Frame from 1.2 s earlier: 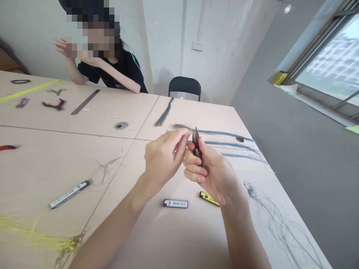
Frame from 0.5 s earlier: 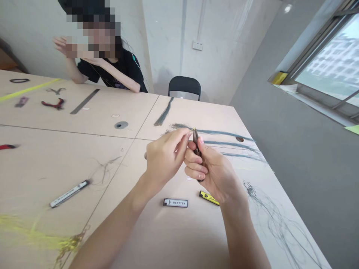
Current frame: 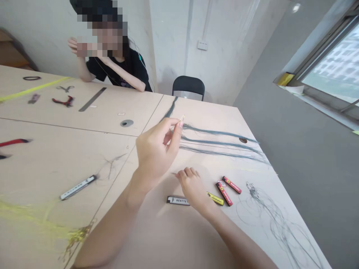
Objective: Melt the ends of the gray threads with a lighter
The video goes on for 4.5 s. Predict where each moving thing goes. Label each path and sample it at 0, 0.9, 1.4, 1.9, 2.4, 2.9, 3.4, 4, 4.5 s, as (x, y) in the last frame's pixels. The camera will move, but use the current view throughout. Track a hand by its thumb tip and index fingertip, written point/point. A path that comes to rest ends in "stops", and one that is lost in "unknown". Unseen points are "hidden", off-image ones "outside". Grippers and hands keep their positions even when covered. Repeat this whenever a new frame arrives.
dark metal thread snips: (198, 161) (189, 179) stops
white and black lighter: (178, 200) (189, 169) (208, 140) (207, 139) (204, 139) (202, 139) (200, 140) (199, 140) (214, 138)
short yellowish thread: (182, 121) (186, 124) (195, 131) (197, 132) (194, 132) (191, 130) (191, 130) (192, 131) (190, 129)
left hand: (179, 123)/(180, 131) (185, 127)/(185, 133) (191, 133)/(194, 136) (193, 135)/(195, 138) (192, 136)/(194, 138) (190, 136)/(192, 137) (190, 135)/(191, 138) stops
right hand: (178, 175)/(178, 178) (189, 169)/(185, 171) (207, 120)/(203, 140) (205, 125)/(202, 139) (203, 128)/(200, 140) (201, 128)/(198, 141) (200, 129)/(196, 141) (200, 127)/(196, 143) (208, 119)/(200, 131)

